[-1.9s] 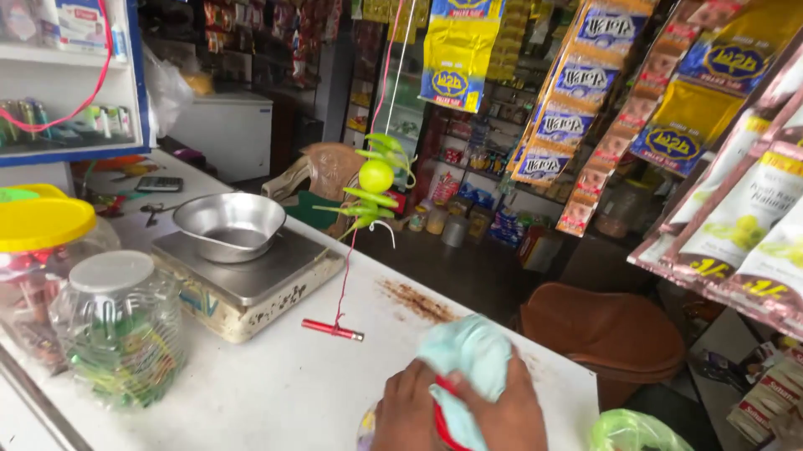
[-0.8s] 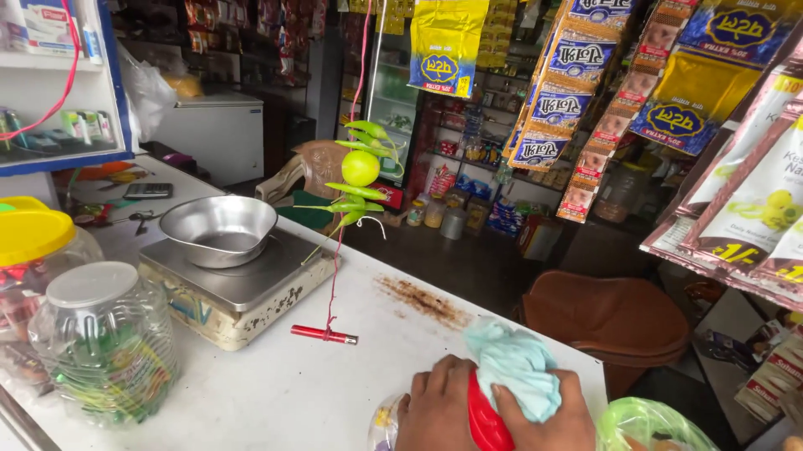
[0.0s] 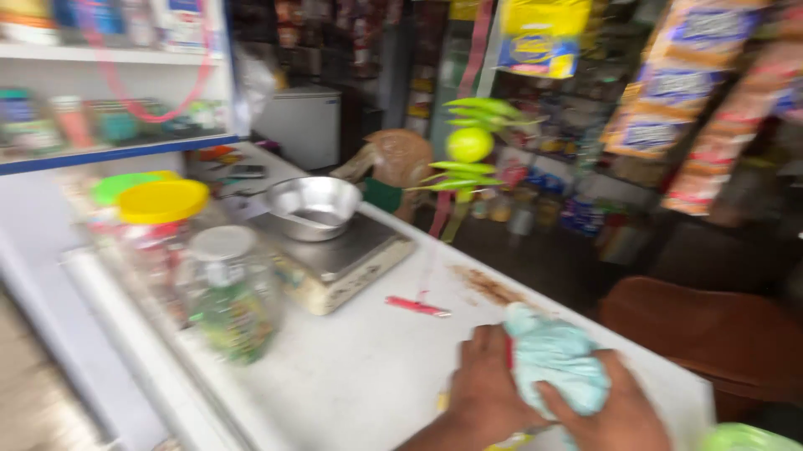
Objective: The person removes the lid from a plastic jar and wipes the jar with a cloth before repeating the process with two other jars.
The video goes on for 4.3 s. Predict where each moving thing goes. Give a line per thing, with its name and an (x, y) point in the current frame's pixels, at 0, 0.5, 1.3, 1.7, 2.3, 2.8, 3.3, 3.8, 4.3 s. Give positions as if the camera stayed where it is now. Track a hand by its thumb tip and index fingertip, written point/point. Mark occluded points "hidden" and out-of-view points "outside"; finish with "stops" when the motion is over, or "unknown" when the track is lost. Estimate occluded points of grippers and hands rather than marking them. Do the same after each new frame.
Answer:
clear plastic jar with red lid: (499, 398) (519, 417) (493, 399) (493, 411) (493, 397) (502, 406) (509, 415) (511, 410) (500, 418)
light blue cloth: (557, 363) (566, 350) (541, 396) (516, 376) outside outside outside outside outside
left hand: (549, 417)/(507, 331) (568, 434)/(508, 336) (521, 400)/(481, 317) (530, 414)/(482, 336) (517, 407)/(475, 321) (556, 359)/(528, 319) (530, 379)/(539, 352) (527, 375)/(542, 349) (549, 393)/(532, 362)
right hand: (543, 387)/(587, 357) (552, 373)/(585, 341) (511, 365)/(553, 322) (482, 334)/(523, 300) outside (682, 442)/(657, 365) (541, 417)/(533, 405) (541, 425)/(527, 409) (547, 435)/(546, 408)

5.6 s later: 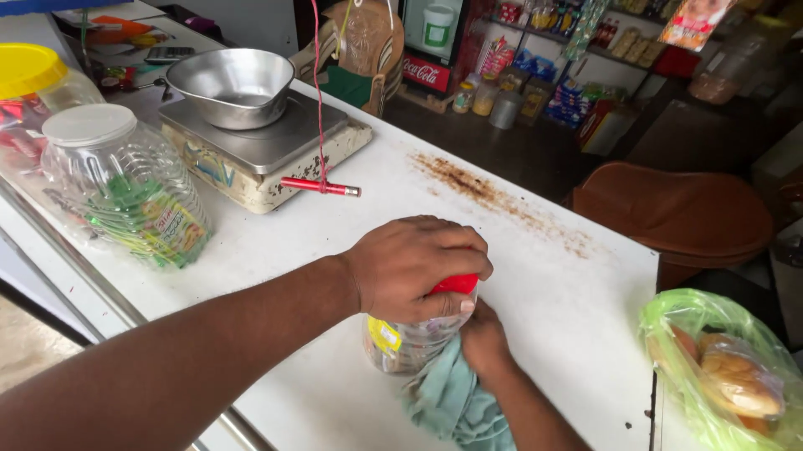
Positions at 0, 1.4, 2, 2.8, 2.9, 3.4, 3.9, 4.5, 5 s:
clear plastic jar with red lid: (420, 319) (416, 337) (416, 342) (411, 330) (413, 330) (399, 315) (404, 310) (387, 312) (387, 319)
light blue cloth: (454, 401) (452, 386) (449, 404) (445, 414) (451, 389) (451, 386) (464, 366) (437, 350) (416, 372)
left hand: (468, 309)/(480, 275) (451, 347)/(467, 288) (436, 385)/(480, 307) (388, 365)/(428, 264) (383, 360)/(430, 267) (350, 321)/(398, 269) (426, 332)/(389, 251) (416, 267)/(407, 236) (407, 265)/(403, 243)
right hand: (463, 294)/(456, 280) (476, 304)/(462, 289) (450, 338)/(443, 316) (460, 342)/(455, 322) (471, 310)/(467, 292) (464, 337)/(457, 325) (475, 340)/(462, 328) (456, 302)/(452, 286) (419, 367)/(434, 338)

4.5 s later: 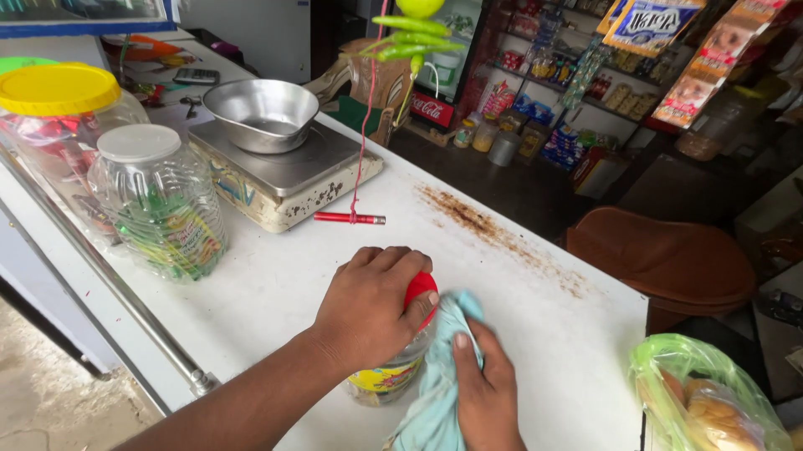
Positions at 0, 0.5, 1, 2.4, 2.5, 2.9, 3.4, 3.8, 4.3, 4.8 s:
clear plastic jar with red lid: (391, 341) (391, 347) (388, 354) (427, 313) (427, 313) (423, 313) (418, 328) (443, 336) (459, 334) (465, 358)
light blue cloth: (439, 382) (414, 402) (422, 420) (371, 359) (367, 354) (368, 299) (360, 349) (369, 366) (366, 393) (359, 345)
left hand: (429, 300)/(421, 270) (421, 299)/(418, 277) (416, 324)/(425, 290) unknown
right hand: (460, 336)/(456, 320) (418, 397)/(434, 370) (430, 349)/(427, 329) unknown

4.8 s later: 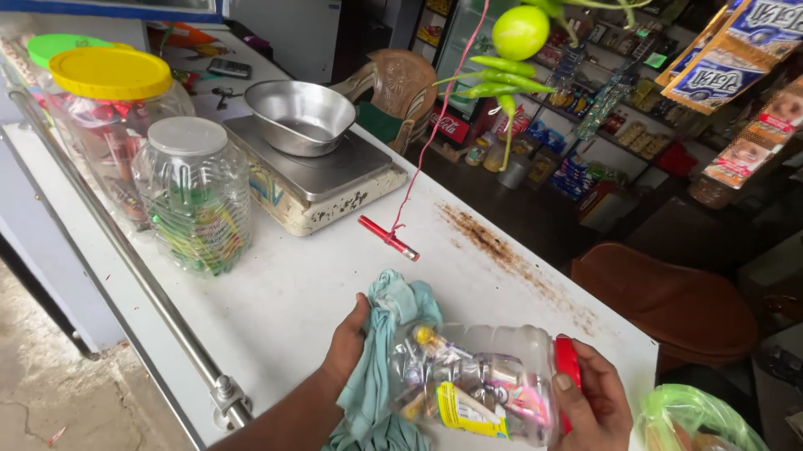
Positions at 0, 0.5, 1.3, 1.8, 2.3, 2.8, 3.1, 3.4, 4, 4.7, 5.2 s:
clear plastic jar with red lid: (483, 382) (458, 381) (465, 341) (466, 351) (462, 350) (458, 352) (469, 341) (474, 346) (478, 349) (473, 347) (470, 359)
light blue cloth: (383, 357) (400, 326) (397, 326) (426, 348) (406, 359) (384, 376) (413, 397) (486, 419) (483, 376) (499, 381) (530, 409)
left hand: (364, 291)/(415, 297) (379, 285)/(429, 309) (387, 268)/(395, 249) (444, 293)/(417, 268) (441, 283)/(414, 254) (431, 299)/(410, 268) (432, 406)/(418, 353) (468, 439)/(471, 387) (560, 282)/(537, 289) (544, 288)/(525, 302) (542, 297)/(525, 302)
right hand: (561, 376)/(573, 346) (539, 386)/(560, 347) (468, 324)/(499, 277) (486, 301)/(482, 283) (485, 298)/(480, 286) (487, 302)/(483, 286) (487, 302)/(485, 284) (537, 401)/(576, 356) (471, 379)/(468, 364) (486, 395)/(489, 353) (543, 394)/(556, 347)

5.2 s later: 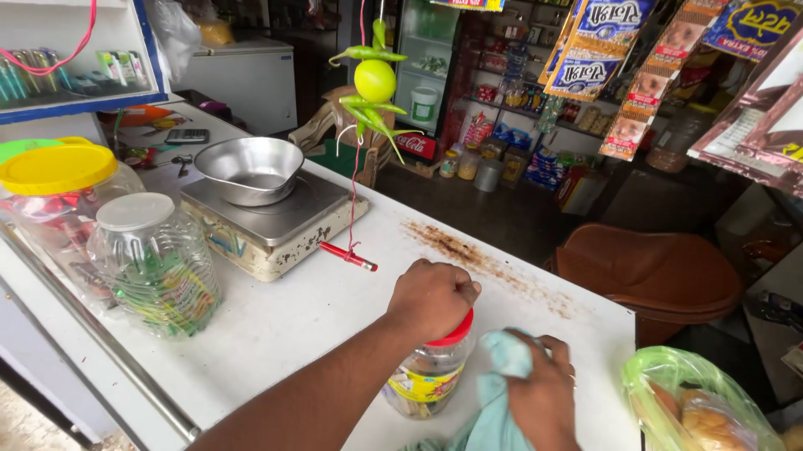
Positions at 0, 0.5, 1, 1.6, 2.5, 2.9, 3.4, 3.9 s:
clear plastic jar with red lid: (429, 360) (423, 355) (411, 362) (396, 370) (381, 378) (389, 413) (402, 370) (410, 380)
light blue cloth: (498, 395) (463, 386) (460, 388) (453, 405) (438, 404) (452, 420) (457, 426) (457, 434)
left hand: (475, 287)/(466, 296) (462, 313)/(457, 300) (420, 334)/(428, 316) (376, 395)/(389, 322) (383, 406)/(383, 319) outside/(376, 359) (408, 417)/(395, 329) (412, 443)/(405, 351)
right hand: (508, 378)/(510, 331) (473, 357)/(480, 326) (444, 314)/(444, 287) (456, 373)/(456, 360) (436, 370)/(446, 338) (446, 383)/(440, 353) (461, 366)/(484, 336) (467, 372)/(479, 354)

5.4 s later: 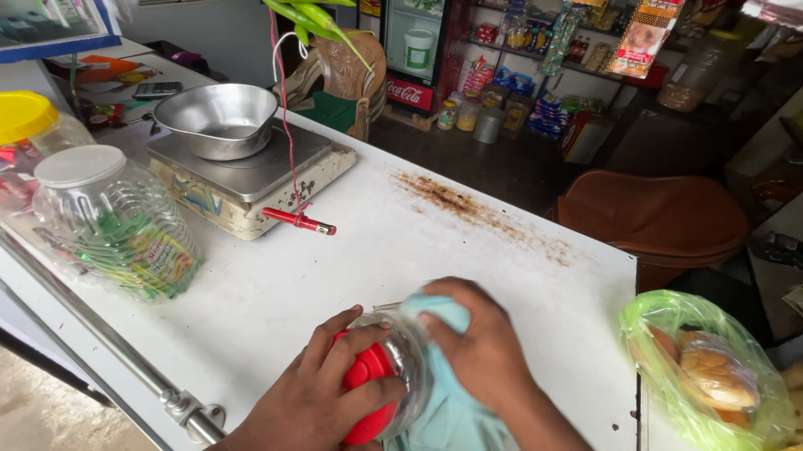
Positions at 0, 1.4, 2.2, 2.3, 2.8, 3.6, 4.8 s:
clear plastic jar with red lid: (389, 376) (401, 360) (387, 355) (387, 353) (410, 367) (416, 375) (401, 377)
light blue cloth: (449, 382) (429, 400) (455, 411) (457, 407) (457, 397) (464, 396) (439, 359)
left hand: (376, 431)/(401, 384) (373, 425)/(358, 323) (369, 411)/(327, 317) (369, 390)/(326, 317) (378, 438)/(367, 320) (374, 426)/(384, 364) (353, 448)/(410, 390)
right hand: (422, 322)/(426, 297) (420, 420)/(419, 397) (467, 397)/(471, 374) (469, 391)/(472, 371) (454, 383)/(468, 358) (459, 405)/(474, 358) (431, 329)/(439, 287)

